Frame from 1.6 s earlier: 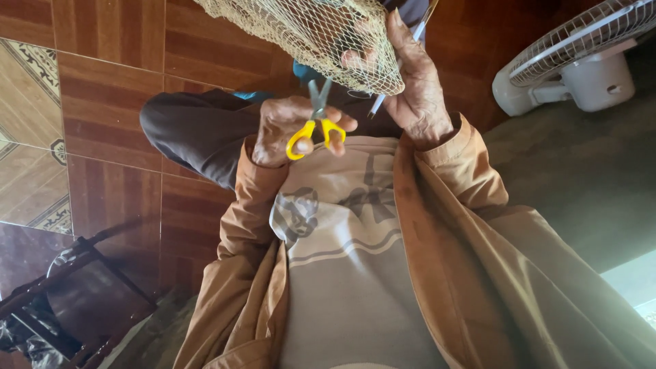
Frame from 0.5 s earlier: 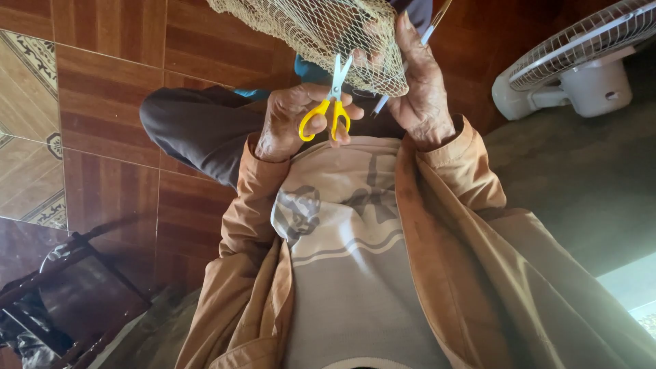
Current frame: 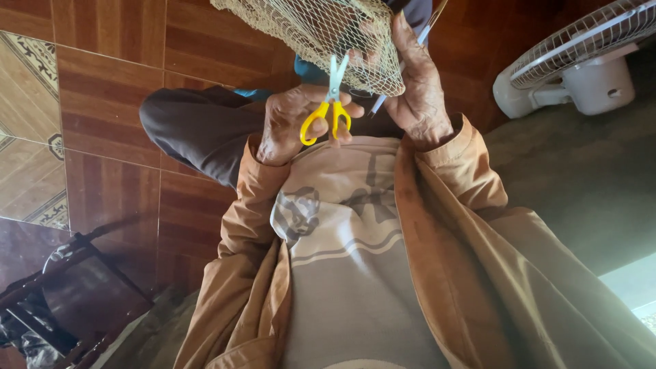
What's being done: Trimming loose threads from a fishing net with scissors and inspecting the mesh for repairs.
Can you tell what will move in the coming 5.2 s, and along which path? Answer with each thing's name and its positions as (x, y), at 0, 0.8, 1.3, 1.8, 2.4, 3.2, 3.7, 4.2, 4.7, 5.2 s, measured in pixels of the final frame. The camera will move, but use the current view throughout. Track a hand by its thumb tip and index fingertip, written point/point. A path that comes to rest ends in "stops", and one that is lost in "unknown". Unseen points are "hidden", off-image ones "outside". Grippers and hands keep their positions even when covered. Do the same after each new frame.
yellow-handled scissors: (332, 101) (330, 99) (328, 99) (327, 93) (335, 104) (331, 105) (334, 102) (334, 97) (331, 82) (330, 82)
white netting needle: (405, 59) (405, 61) (404, 61) (403, 62) (403, 64) (397, 65) (394, 64) stops
left hand: (324, 126)/(344, 95) (326, 121)/(343, 93) (322, 123)/(341, 94) (327, 118)/(338, 86) (335, 133)/(347, 99) (332, 128)/(342, 100) (343, 122)/(339, 91) (348, 116)/(336, 85) (329, 97)/(325, 71) (331, 92)/(326, 71)
right hand: (399, 21)/(372, 13) (396, 24)/(375, 8) (394, 24)/(373, 10) (393, 25)/(371, 14) (395, 26)/(374, 13) (391, 27)/(371, 18) (390, 28)/(372, 20) (387, 27)/(369, 19) (380, 23)/(358, 19) (376, 25)/(350, 21)

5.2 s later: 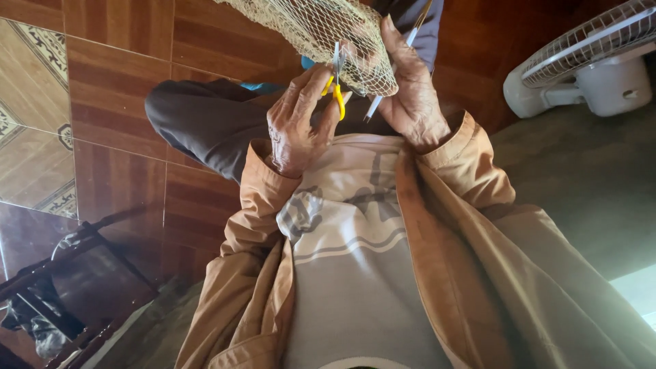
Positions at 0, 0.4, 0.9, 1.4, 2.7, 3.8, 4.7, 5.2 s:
right hand: (384, 23)/(358, 19) (383, 27)/(361, 23) (381, 28)/(359, 22) (379, 30)/(353, 24) (375, 33)/(353, 27) (373, 36)/(354, 28) (375, 35)/(356, 30) (374, 37)/(359, 36)

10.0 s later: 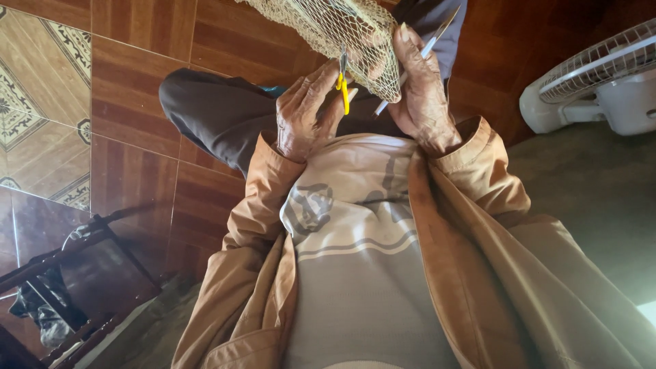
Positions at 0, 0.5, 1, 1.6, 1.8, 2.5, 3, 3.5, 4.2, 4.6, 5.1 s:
yellow-handled scissors: (342, 79) (341, 79) (339, 79) (342, 80) (342, 80) (340, 77) (341, 80) (338, 78) (306, 77) (327, 102) (326, 106)
beige fishing net: (339, 36) (342, 38) (341, 36) (343, 37) (343, 34) (344, 36) (340, 38) (342, 37) (339, 36) (333, 44) (331, 50)
white netting needle: (411, 68) (411, 68) (412, 67) (412, 70) (412, 69) (411, 69) (410, 70) (411, 70) (412, 67) (401, 70) (398, 72)
left hand: (343, 89)/(336, 68) (339, 87)/(334, 66) (340, 86)/(335, 69) (346, 91)/(338, 67) (347, 90)/(338, 67) (338, 85)/(335, 68) (345, 89)/(335, 67) (337, 87)/(333, 70) (316, 90)/(303, 66) (324, 111)/(321, 89) (324, 116)/(321, 95)
right hand: (397, 35)/(380, 33) (397, 37)/(383, 35) (400, 35)/(383, 29) (401, 33)/(380, 28) (400, 34)/(380, 32) (401, 33)/(381, 29) (398, 36)/(380, 32) (398, 36)/(382, 33) (403, 33)/(380, 24) (388, 33)/(368, 33) (384, 37)/(352, 40)

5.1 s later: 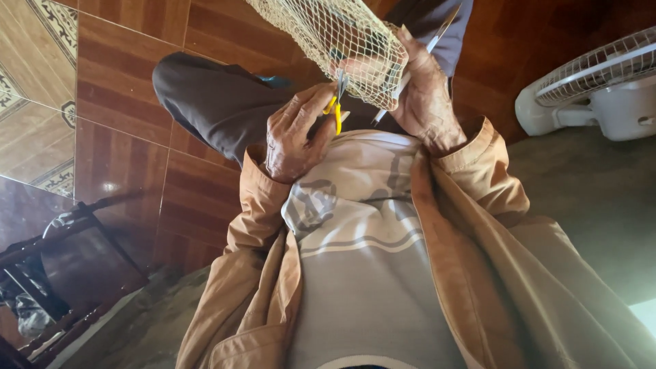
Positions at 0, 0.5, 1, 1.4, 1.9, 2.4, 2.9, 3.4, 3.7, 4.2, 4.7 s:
yellow-handled scissors: (336, 101) (329, 102) (327, 119) (324, 115) (325, 113) (326, 109) (330, 110) (328, 111) (328, 108) (329, 107) (331, 104)
beige fishing net: (343, 43) (349, 47) (345, 50) (353, 51) (352, 54) stops
left hand: (333, 111)/(332, 89) (325, 112)/(324, 89) (322, 126)/(324, 109) (320, 122)/(320, 105) (321, 120)/(321, 104) (323, 119)/(319, 99) (325, 121)/(325, 99) (325, 119)/(320, 99) (327, 118)/(321, 98) stops
right hand: (399, 32)/(365, 34) (420, 25)/(386, 18) (406, 42)/(389, 28) (407, 38)/(404, 22) (401, 34)/(390, 17) (409, 39)/(400, 21) (407, 41)/(397, 23) (406, 39)/(394, 25) (402, 38)/(393, 23) (398, 35)/(390, 23) (410, 52)/(396, 28)

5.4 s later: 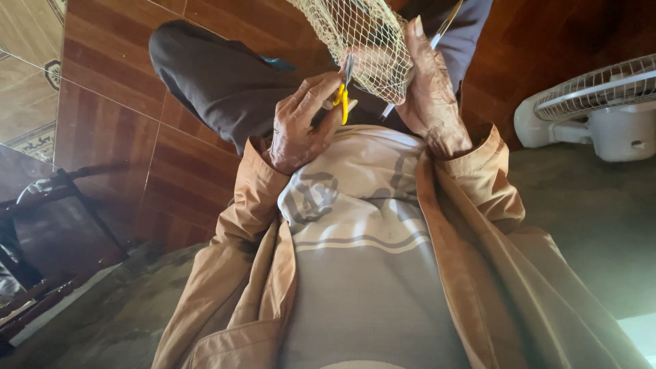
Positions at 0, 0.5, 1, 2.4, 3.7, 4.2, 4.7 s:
right hand: (416, 71)/(412, 32) (412, 39)/(408, 16) (425, 35)/(414, 17) (415, 25)/(406, 12) (417, 24)/(389, 9) (412, 23)/(378, 17) (414, 26)/(383, 16)

